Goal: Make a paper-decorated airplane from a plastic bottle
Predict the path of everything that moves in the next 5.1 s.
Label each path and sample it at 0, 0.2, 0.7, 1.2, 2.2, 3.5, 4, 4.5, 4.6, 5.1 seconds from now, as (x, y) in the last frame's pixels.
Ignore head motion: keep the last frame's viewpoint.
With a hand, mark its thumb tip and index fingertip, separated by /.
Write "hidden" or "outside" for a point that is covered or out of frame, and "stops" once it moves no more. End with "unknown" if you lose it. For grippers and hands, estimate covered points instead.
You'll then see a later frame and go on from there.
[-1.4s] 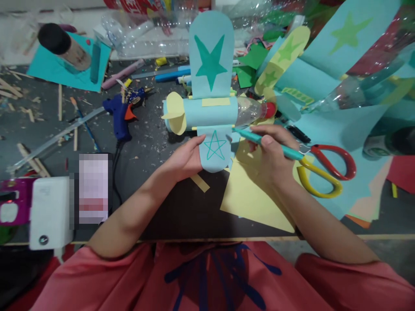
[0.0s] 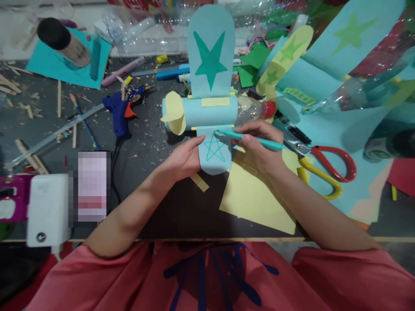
teal marker pen: (251, 140) (249, 141) (246, 142) (248, 141) (249, 143) (254, 143) (241, 152) (240, 152) stops
left hand: (205, 138)/(216, 132) (204, 137)/(217, 133) (205, 137)/(221, 135) (204, 137)/(219, 134) (204, 136)/(224, 134) (204, 137)/(221, 131) (207, 135)/(224, 136) (206, 136)/(222, 133) (206, 136)/(223, 134) (206, 136)/(225, 132)
right hand: (239, 137)/(235, 135) (236, 137)/(233, 138) (231, 140)/(229, 140) (235, 137)/(232, 137) (234, 140)/(231, 141) (238, 137)/(237, 144) (227, 149)/(225, 153) stops

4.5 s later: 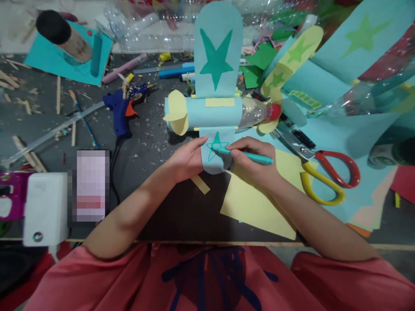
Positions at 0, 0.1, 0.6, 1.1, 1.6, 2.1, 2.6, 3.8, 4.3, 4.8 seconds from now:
right hand: (229, 150)/(226, 154) (230, 150)/(227, 153) (229, 151)/(225, 154) (227, 151)/(223, 153) (225, 153)/(221, 153) (223, 152)/(218, 152) (227, 151)/(222, 152) (226, 152)/(222, 153) (226, 153)/(222, 155) (231, 152)/(226, 157)

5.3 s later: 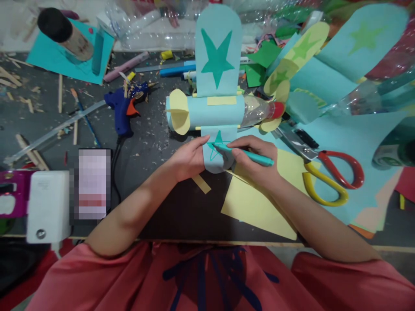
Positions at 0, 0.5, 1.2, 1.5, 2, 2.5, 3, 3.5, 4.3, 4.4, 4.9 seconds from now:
teal marker pen: (244, 154) (266, 146) (254, 159) (256, 158) (255, 159) (259, 158) (259, 158) (260, 158) (255, 162) (249, 160) (245, 161)
right hand: (230, 151)/(224, 153) (254, 139)/(243, 137) (234, 151)/(230, 151) (234, 152)/(230, 152) (234, 152)/(231, 153) (238, 151)/(234, 153) (238, 150)/(234, 153) (240, 149)/(236, 153) (234, 153)/(230, 152) (228, 157)/(224, 153) (229, 158)/(223, 155)

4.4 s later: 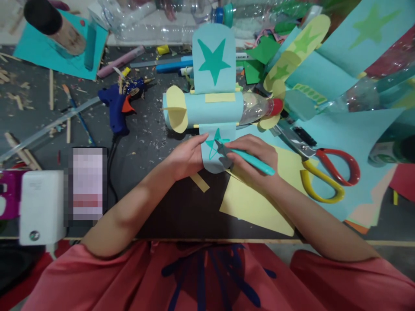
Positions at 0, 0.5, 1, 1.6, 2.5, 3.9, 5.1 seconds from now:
right hand: (226, 155)/(222, 151) (227, 156)/(221, 153) (228, 156)/(221, 154) (231, 155)/(224, 153) (230, 158)/(223, 158) (231, 158)/(225, 159) (234, 156)/(227, 158)

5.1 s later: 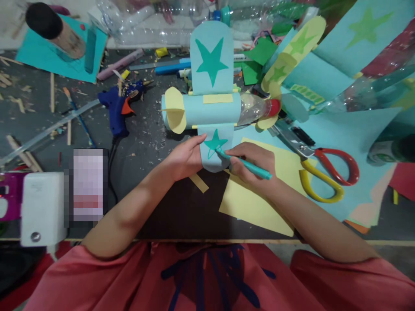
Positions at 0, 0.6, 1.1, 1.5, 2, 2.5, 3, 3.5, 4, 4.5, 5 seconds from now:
right hand: (232, 157)/(226, 159) (234, 156)/(226, 158) (234, 155)/(227, 159) (239, 157)/(231, 159) (235, 159)/(228, 157) (224, 162)/(220, 162) stops

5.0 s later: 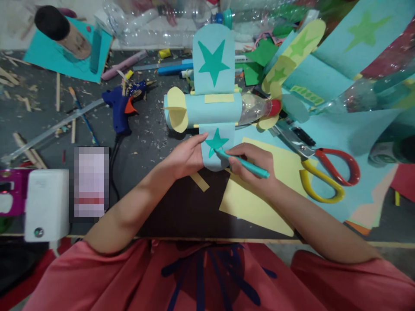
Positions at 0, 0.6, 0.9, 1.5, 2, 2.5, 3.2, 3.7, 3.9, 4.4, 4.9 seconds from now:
teal marker pen: (243, 162) (242, 162) (253, 155) (249, 161) (251, 160) (251, 161) (254, 161) (259, 159) (266, 148) (260, 148) (259, 149)
left hand: (210, 132)/(225, 129) (209, 133)/(224, 127) (208, 134)/(223, 128) (210, 135)/(222, 128) (209, 134)/(225, 128) (210, 134)/(225, 129) (210, 134)/(226, 129) (210, 134)/(226, 128) (210, 135)/(226, 133) (209, 156)/(215, 146) (210, 155)/(214, 146)
right hand: (228, 160)/(222, 162) (229, 159)/(224, 160) (237, 150)/(229, 150) (227, 157)/(225, 157) (228, 155)/(227, 158) (230, 155)/(228, 159) (232, 154)/(231, 159) (233, 151)/(234, 159) (247, 134)/(242, 148) (233, 142)/(242, 152) (233, 146)/(241, 153)

